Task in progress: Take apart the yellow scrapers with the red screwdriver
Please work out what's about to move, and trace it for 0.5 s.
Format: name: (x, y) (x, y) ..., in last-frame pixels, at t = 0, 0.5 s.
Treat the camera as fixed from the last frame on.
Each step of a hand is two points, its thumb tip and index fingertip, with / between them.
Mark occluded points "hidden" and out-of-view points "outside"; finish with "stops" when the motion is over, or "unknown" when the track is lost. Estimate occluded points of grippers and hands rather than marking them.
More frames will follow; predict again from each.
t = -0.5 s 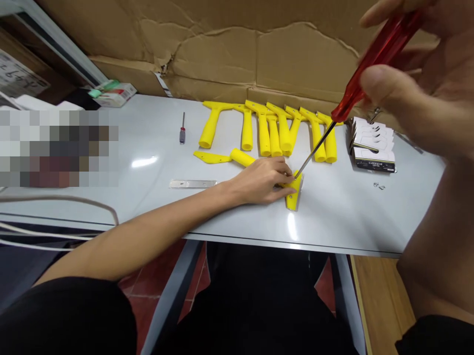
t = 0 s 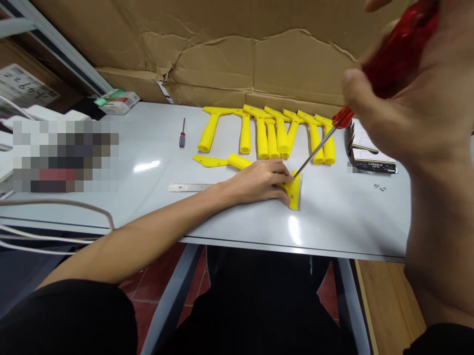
right hand: (351, 71)/outside (371, 65)/(354, 21)

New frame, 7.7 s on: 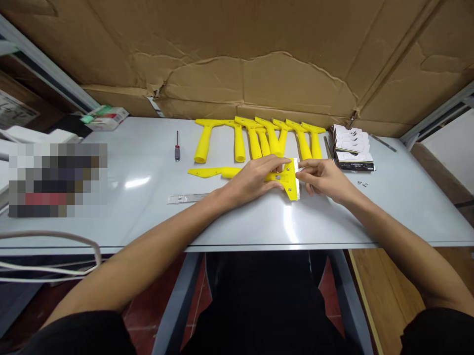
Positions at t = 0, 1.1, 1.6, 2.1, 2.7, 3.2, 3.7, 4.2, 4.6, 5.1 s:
yellow scraper: (263, 176) (263, 174) (260, 179) (260, 180) (258, 173) (259, 171) (236, 159) (213, 146) (194, 136) (194, 136)
metal scraper blade: hidden (297, 193) (297, 193) (297, 193) (290, 197) (291, 196) (298, 185) (300, 186) (297, 188) (296, 175)
left hand: (283, 184)/(292, 163) (284, 177)/(291, 170) (280, 173)/(288, 159) (281, 176)/(293, 161) (280, 166)/(288, 148) (283, 163)/(287, 142) unknown
right hand: (289, 177)/(292, 172) (302, 161)/(305, 172) (287, 178)/(289, 169) (286, 174)/(292, 176) (281, 185)/(287, 180) (291, 173)/(292, 184) (286, 179)/(287, 183) (292, 179)/(289, 180) (289, 180)/(288, 184) (289, 185)/(290, 189)

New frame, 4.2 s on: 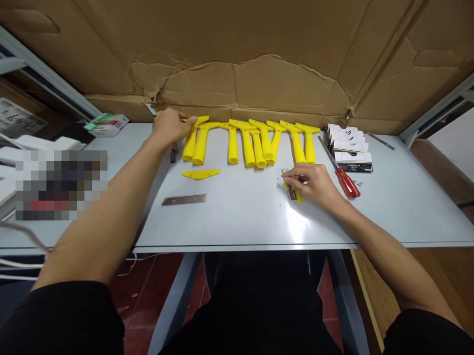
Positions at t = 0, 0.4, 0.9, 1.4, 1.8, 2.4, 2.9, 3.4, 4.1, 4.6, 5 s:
yellow scraper: (204, 150) (186, 141) (186, 141) (186, 141) (186, 141) (184, 141) (179, 141) (178, 141) (174, 140) (159, 142) (143, 136)
yellow scraper clamp plate: (298, 193) (297, 197) (292, 189) (287, 179) (285, 185) (285, 185) (285, 185) (285, 185) (285, 185) (288, 185) (290, 193)
metal scraper blade: (290, 186) (289, 189) (285, 176) (285, 178) (283, 183) (283, 183) (283, 183) (283, 183) (283, 183) (280, 180) (282, 186)
right hand: (283, 180)/(281, 181) (282, 181)/(281, 185) (280, 186)/(282, 190) (279, 205)/(281, 210) (286, 205)/(284, 210) (294, 203)/(289, 211) (336, 185)/(333, 186) unknown

